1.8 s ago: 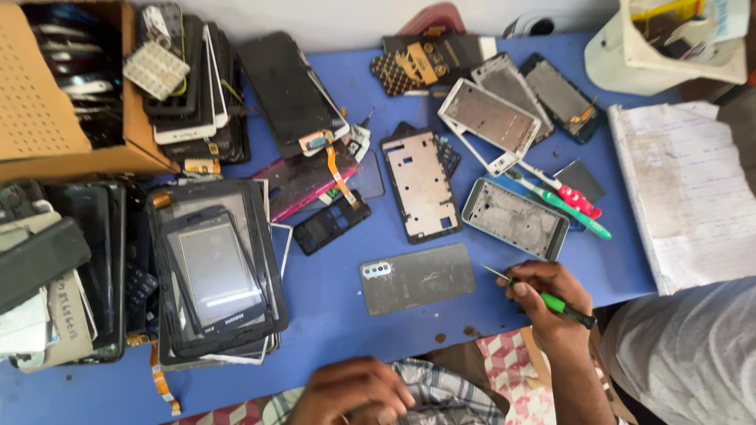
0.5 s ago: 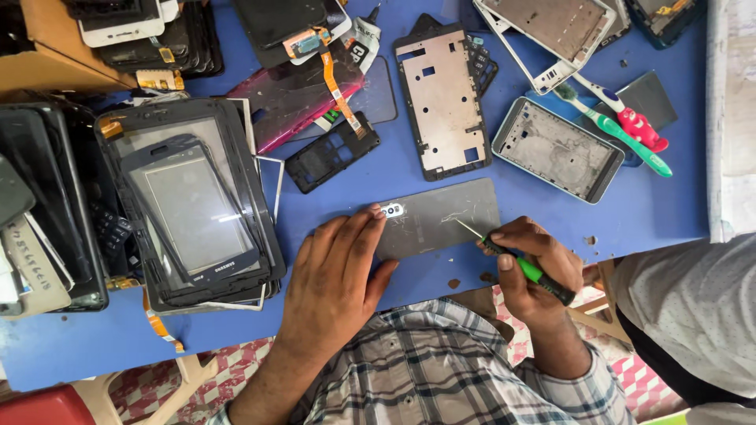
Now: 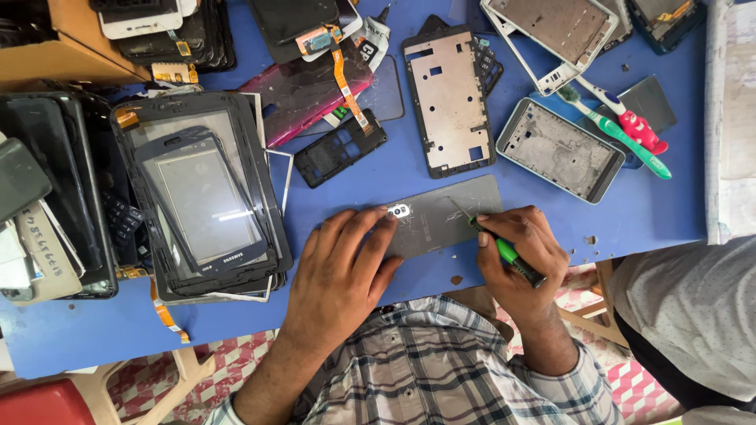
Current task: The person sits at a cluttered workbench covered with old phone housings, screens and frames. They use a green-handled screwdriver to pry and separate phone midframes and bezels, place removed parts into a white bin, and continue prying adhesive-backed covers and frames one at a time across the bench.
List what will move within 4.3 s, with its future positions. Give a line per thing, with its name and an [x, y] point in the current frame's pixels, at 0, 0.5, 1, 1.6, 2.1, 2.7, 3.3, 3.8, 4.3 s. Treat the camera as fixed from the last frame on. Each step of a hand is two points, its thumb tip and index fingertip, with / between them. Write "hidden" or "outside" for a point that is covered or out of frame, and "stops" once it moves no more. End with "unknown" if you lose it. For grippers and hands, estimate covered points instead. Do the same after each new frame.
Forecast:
green-handled screwdriver: [501, 244] [501, 242] [497, 242] [485, 258] [463, 252] [476, 253] [481, 256] [479, 260] [475, 270]
right hand: [482, 233]/[484, 222] [480, 234]/[479, 223] [479, 235]/[477, 223] [474, 243]/[473, 231] [454, 251]/[451, 231] [463, 255]/[453, 234] [468, 254]/[458, 233] [468, 252]/[459, 231] [467, 262]/[456, 242]

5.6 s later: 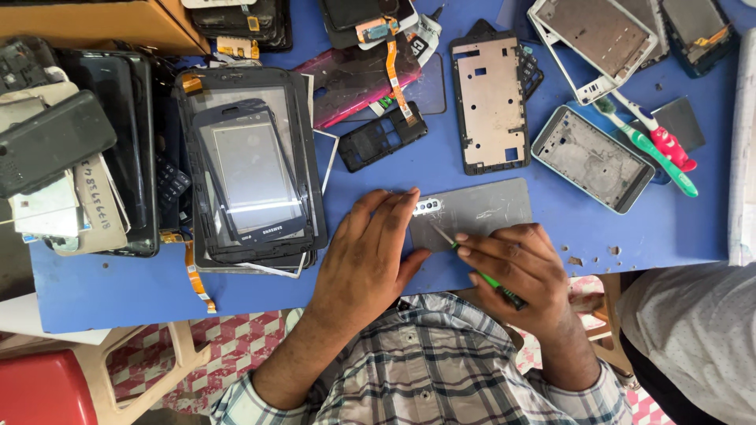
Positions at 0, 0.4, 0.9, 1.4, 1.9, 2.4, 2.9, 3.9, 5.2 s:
green-handled screwdriver: [480, 269] [472, 264] [480, 260] [483, 257] [484, 254] [479, 258] [451, 278] stops
left hand: [425, 254]/[414, 191] [424, 254]/[413, 191] [425, 256]/[415, 194] [423, 258]/[416, 198] [424, 258]/[416, 200] [426, 258]/[417, 199] [424, 257]/[417, 201] stops
right hand: [472, 272]/[465, 251] [466, 264]/[456, 243] [474, 258]/[463, 239] [474, 260]/[463, 238] [474, 261]/[463, 231] [472, 262]/[458, 236] [444, 269]/[437, 243] [443, 262]/[438, 248] [444, 267]/[435, 249]

